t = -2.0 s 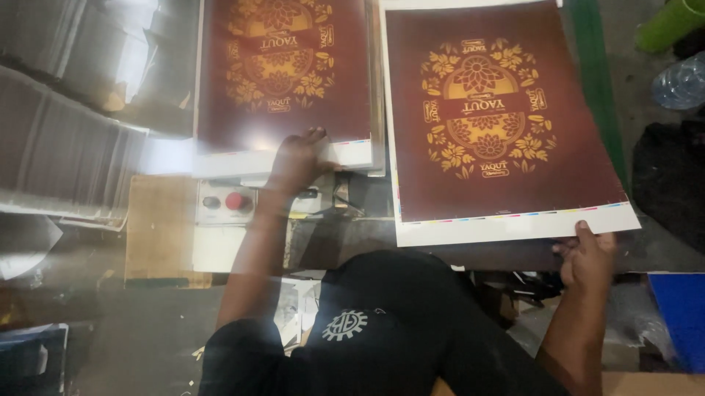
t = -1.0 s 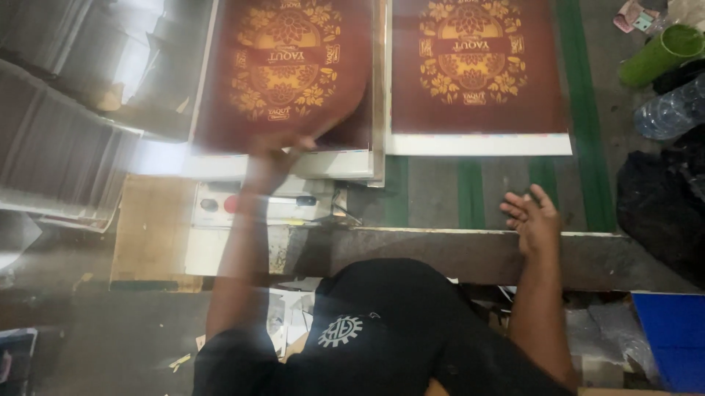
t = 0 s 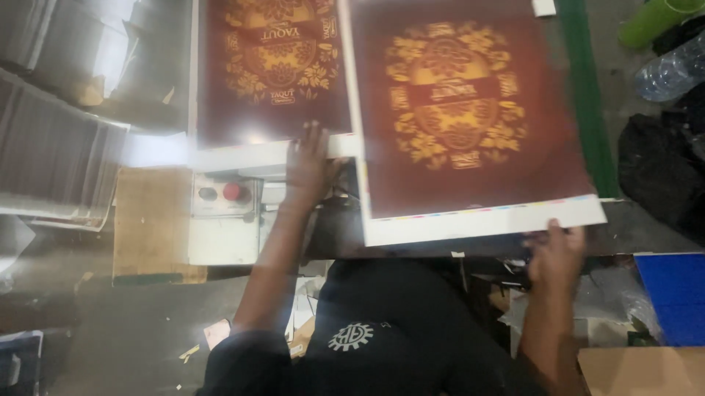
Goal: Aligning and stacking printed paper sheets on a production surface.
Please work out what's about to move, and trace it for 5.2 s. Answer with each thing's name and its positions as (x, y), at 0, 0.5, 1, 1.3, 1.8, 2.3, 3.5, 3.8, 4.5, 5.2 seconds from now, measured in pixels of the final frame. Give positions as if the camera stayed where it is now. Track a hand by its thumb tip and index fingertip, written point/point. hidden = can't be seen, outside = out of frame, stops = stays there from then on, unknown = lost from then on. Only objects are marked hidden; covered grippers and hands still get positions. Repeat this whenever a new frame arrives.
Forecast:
maroon and gold printed sheet: (457, 101) (483, 93) (479, 25) outside outside outside hidden hidden hidden hidden
maroon and gold printed sheet: (278, 53) (287, 50) (290, 38) (326, 72) (391, 101) (498, 126) (509, 25) (509, 25) hidden hidden
maroon and gold printed sheet: hidden hidden hidden (235, 50) (235, 50) (235, 50) (328, 153) (399, 133) (490, 147) (512, 74)
maroon and gold printed sheet: hidden hidden hidden hidden hidden hidden (170, 142) (170, 142) (265, 61) (318, 141)
left hand: (344, 160)/(323, 131) (313, 155)/(314, 150) (317, 149)/(319, 143) (371, 173)/(369, 169) (384, 203)/(390, 187) (334, 163)/(303, 121) (395, 231)/(394, 222) (365, 193)/(363, 191) (294, 124)/(294, 125) (353, 212)/(353, 205)
right hand: (551, 219)/(559, 205) (569, 201)/(574, 188) (548, 135)/(552, 129) (463, 186)/(461, 173) (482, 205)/(485, 197) (584, 234)/(593, 222) (413, 223)/(409, 204) (487, 220)/(497, 207) (565, 232)/(576, 218) (509, 186)/(517, 171)

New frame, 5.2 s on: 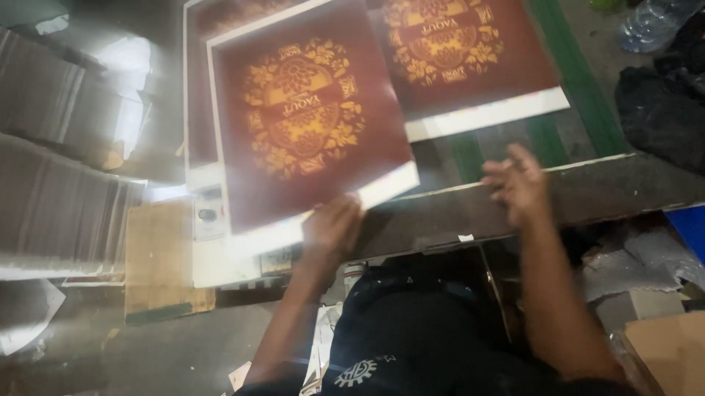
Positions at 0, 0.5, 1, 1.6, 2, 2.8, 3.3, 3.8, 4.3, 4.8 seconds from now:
maroon and gold printed sheet: (306, 114) (391, 123) (476, 127) (456, 95) (444, 59) (444, 59) hidden hidden hidden hidden
maroon and gold printed sheet: (199, 88) (199, 88) (199, 88) (260, 85) (280, 105) (444, 124) (488, 132) (457, 86) (426, 67) hidden
maroon and gold printed sheet: hidden hidden hidden hidden hidden (267, 76) (264, 87) (267, 106) (297, 151) (417, 132)
left hand: (360, 208)/(358, 202) (387, 196)/(388, 195) (316, 168)/(295, 137) (294, 161)/(296, 163) (330, 185)/(326, 178) (331, 157)/(327, 151) (309, 159)/(292, 152) (306, 178)/(304, 181) (436, 244)/(434, 232) (325, 156)/(316, 145)
right hand: (506, 163)/(512, 149) (499, 202)/(500, 191) (601, 215)/(603, 202) (560, 170)/(565, 157) (531, 148)/(539, 140) (568, 209)/(575, 192) (607, 221)/(611, 207) (553, 152)/(553, 146) (453, 219)/(441, 204) (570, 213)/(573, 193)

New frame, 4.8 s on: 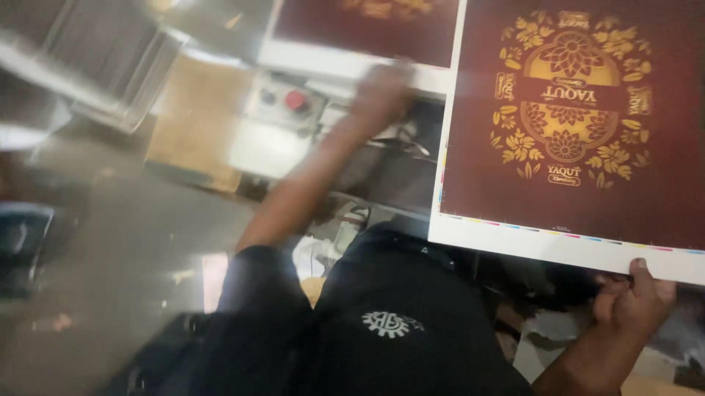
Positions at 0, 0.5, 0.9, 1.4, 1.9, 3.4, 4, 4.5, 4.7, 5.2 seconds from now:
maroon and gold printed sheet: (571, 108) (603, 130) (620, 123) outside outside hidden hidden hidden hidden hidden
maroon and gold printed sheet: (366, 22) (366, 22) outside outside (488, 75) (616, 73) outside stops
maroon and gold printed sheet: hidden hidden hidden hidden outside outside (546, 105) (638, 142) (643, 153) (634, 120)
left hand: (418, 94)/(413, 77) (392, 100)/(379, 69) (389, 98)/(373, 78) (377, 65)/(375, 67) (480, 218)/(477, 205) (395, 113)/(391, 116) (482, 238)/(480, 228) (400, 107)/(393, 75) (393, 95)/(382, 81) (375, 113)/(380, 114)
right hand: (638, 263)/(652, 246) (639, 275)/(652, 263) (641, 254)/(654, 242) (617, 220)/(635, 210) (506, 202)/(499, 196) (646, 211)/(653, 207) (505, 222)/(495, 216) (638, 291)/(651, 279) (645, 311)/(649, 306) (630, 264)/(641, 254)

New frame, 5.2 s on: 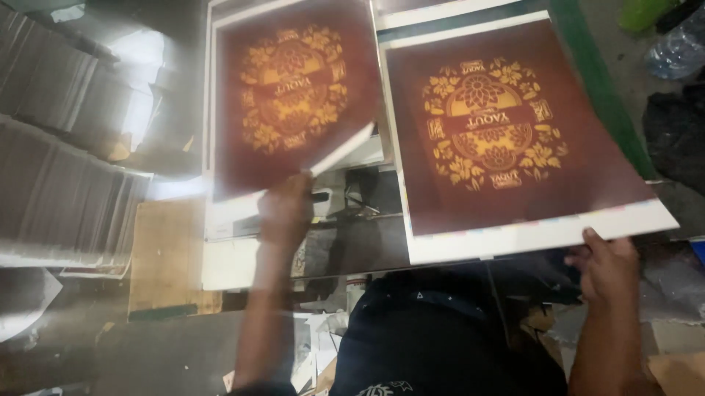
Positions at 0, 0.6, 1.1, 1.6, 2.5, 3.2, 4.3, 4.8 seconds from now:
maroon and gold printed sheet: (489, 130) (489, 8) (489, 8) (489, 8) hidden hidden hidden hidden
maroon and gold printed sheet: (293, 95) (328, 135) (428, 133) (506, 149) (497, 88) (497, 88) hidden hidden
maroon and gold printed sheet: hidden (271, 40) (271, 40) (301, 54) (339, 134) (489, 162) (531, 121) (543, 80)
maroon and gold printed sheet: hidden hidden hidden hidden (280, 16) (280, 16) (342, 101) (387, 150)
left hand: (304, 183)/(309, 182) (377, 231)/(374, 226) (357, 172)/(355, 170) (329, 153)/(308, 146) (345, 218)/(346, 205) (375, 195)/(376, 191) (339, 187)/(341, 185) (396, 239)/(394, 228)
right hand: (587, 231)/(594, 218) (534, 213)/(536, 197) (556, 226)/(559, 207) (638, 262)/(643, 249) (596, 200)/(603, 190) (542, 242)/(542, 230) (592, 206)/(598, 191) (535, 218)/(536, 200)

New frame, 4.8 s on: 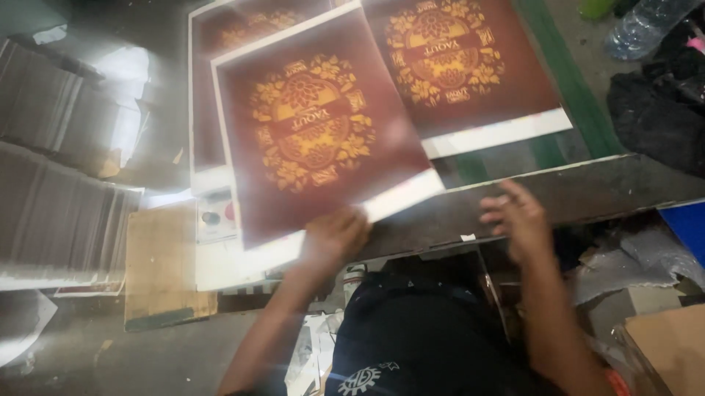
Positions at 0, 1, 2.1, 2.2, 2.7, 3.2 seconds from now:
maroon and gold printed sheet: (314, 130) (493, 144) (484, 78) stops
maroon and gold printed sheet: (242, 31) (265, 81) (332, 135) (350, 143) (417, 137) (483, 148)
maroon and gold printed sheet: hidden hidden (252, 78) (252, 78) (252, 78) (255, 97)
left hand: (366, 229)/(363, 219) (315, 168)/(293, 138) (390, 227)/(386, 220) (414, 239)/(410, 230) (325, 159)/(334, 153) (298, 158)/(293, 158)
right hand: (502, 199)/(503, 182) (601, 236)/(606, 225) (481, 225)/(477, 209) (451, 239)/(444, 221) (533, 224)/(537, 210) (597, 246)/(601, 236)

